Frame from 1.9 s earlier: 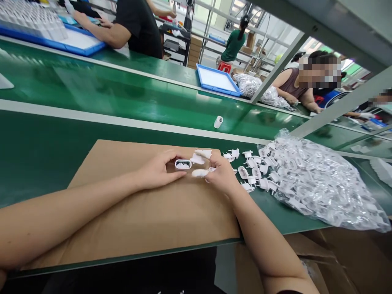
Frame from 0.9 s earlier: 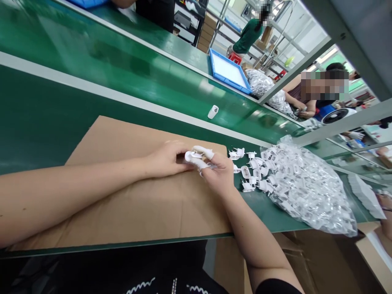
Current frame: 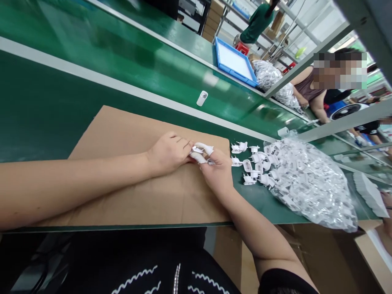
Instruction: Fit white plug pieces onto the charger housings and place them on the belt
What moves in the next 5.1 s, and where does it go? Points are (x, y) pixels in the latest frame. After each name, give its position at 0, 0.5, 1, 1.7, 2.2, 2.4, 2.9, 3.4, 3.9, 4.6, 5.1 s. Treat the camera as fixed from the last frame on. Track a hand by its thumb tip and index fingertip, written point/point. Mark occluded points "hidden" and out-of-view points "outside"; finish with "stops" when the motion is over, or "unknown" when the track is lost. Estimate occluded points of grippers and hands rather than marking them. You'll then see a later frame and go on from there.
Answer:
white charger housing: (194, 151) (177, 85) (133, 64) stops
white charger housing: (202, 98) (202, 98) (198, 92) (204, 156) (199, 153) (198, 152) (193, 151) (191, 152) (193, 153) (201, 158) (222, 167)
handful of white plug pieces: (201, 152) (221, 153) (221, 150) (216, 145) (215, 147) (213, 149) (202, 153) (199, 153) (202, 154) (205, 154) (217, 171)
left hand: (197, 158)/(192, 149) (180, 98)/(173, 94) (186, 101)/(188, 76) (200, 164)/(197, 150) (198, 163)/(195, 157) (197, 162)/(193, 157) (199, 162)/(194, 157) (199, 161)/(190, 159) (200, 162)/(191, 157) (198, 160)/(194, 154) (211, 158)/(201, 162)
right hand: (194, 154)/(193, 147) (222, 138)/(221, 138) (220, 138)/(217, 141) (211, 150)/(213, 132) (212, 150)/(212, 139) (213, 151)/(210, 143) (208, 155)/(200, 143) (203, 154)/(195, 147) (205, 156)/(197, 149) (200, 156)/(199, 144) (196, 169)/(207, 143)

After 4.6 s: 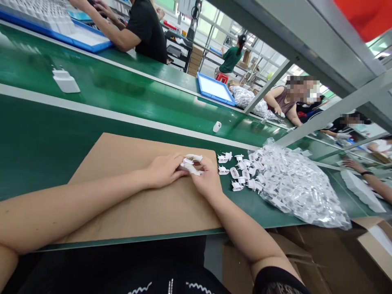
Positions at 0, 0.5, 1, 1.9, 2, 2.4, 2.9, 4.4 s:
white charger housing: (185, 165) (188, 164) (185, 168) (177, 108) (172, 105) (164, 113) hidden (96, 89)
white charger housing: (217, 127) (217, 127) (217, 127) (217, 127) (217, 127) (217, 127) (217, 127) (188, 150)
handful of white plug pieces: (193, 164) (202, 176) (195, 182) hidden hidden hidden hidden hidden
handful of white plug pieces: hidden hidden hidden (216, 152) (221, 150) (229, 152) (240, 148) (199, 168)
left hand: (188, 171)/(184, 166) (193, 164)/(189, 170) (188, 167)/(179, 177) (174, 111)/(166, 113) (171, 109)/(164, 112) (164, 114)/(155, 118) unknown
right hand: (189, 167)/(187, 157) (185, 177)/(191, 154) (179, 183)/(181, 161) (216, 152)/(220, 151) (220, 151)/(224, 150) (237, 138)/(232, 145) (248, 141)/(240, 143) (199, 170)/(191, 164)

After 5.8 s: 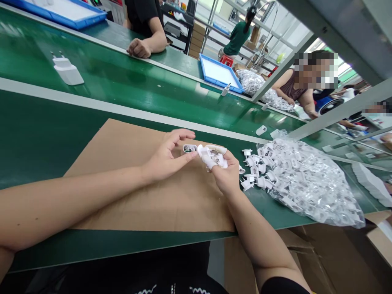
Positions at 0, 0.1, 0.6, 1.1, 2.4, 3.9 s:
white charger housing: (190, 149) (191, 149) (194, 160) (197, 161) (196, 162) (174, 101)
handful of white plug pieces: (213, 158) (213, 156) (213, 156) (212, 162) (208, 161) (221, 153)
left hand: (193, 154)/(195, 139) (188, 157)/(195, 132) (191, 174)/(200, 148) (200, 168)/(199, 163) (200, 166)/(200, 157) (211, 124)/(219, 114)
right hand: (200, 158)/(206, 149) (203, 156)/(207, 149) (204, 158)/(208, 150) (211, 164)/(203, 156) (213, 163)/(209, 164) (218, 150)/(219, 144)

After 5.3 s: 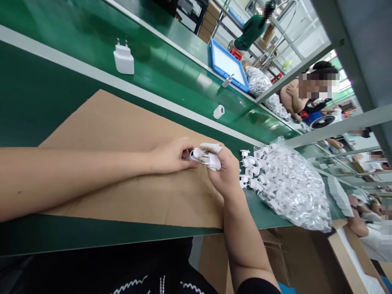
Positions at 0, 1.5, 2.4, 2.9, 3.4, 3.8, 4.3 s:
white charger housing: (194, 155) hidden (166, 69) stops
white charger housing: (219, 112) (219, 112) (212, 144) (205, 157) (193, 151) (201, 159) (199, 104)
handful of white plug pieces: (206, 158) (210, 151) (223, 150) (213, 157) (202, 155) (201, 155) hidden
right hand: (210, 159)/(201, 147) (202, 151)/(206, 147) (220, 145)/(219, 143) (206, 155)/(209, 145) (205, 156)/(198, 150) (204, 160)/(200, 163) (202, 146)/(202, 134)

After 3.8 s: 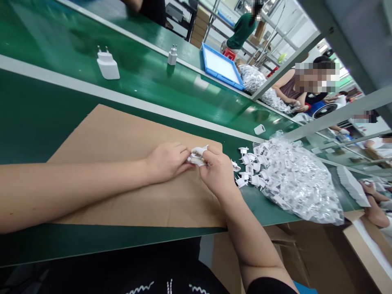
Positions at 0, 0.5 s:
white charger housing: (192, 159) (191, 108)
left hand: (195, 163)/(186, 161) (185, 117)/(179, 116)
right hand: (202, 160)/(198, 164) (198, 147)/(198, 136)

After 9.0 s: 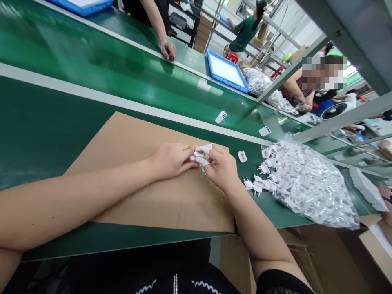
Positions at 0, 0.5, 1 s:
white charger housing: (195, 157) (197, 147) (179, 95)
handful of white plug pieces: (205, 162) (213, 163) (221, 160)
white plug piece: (197, 154) (194, 140) (173, 90)
left hand: (198, 163)/(195, 156) (198, 152)/(191, 150) (178, 101)/(169, 97)
right hand: (205, 160)/(197, 153) (212, 147)/(212, 138) (220, 138)/(222, 146)

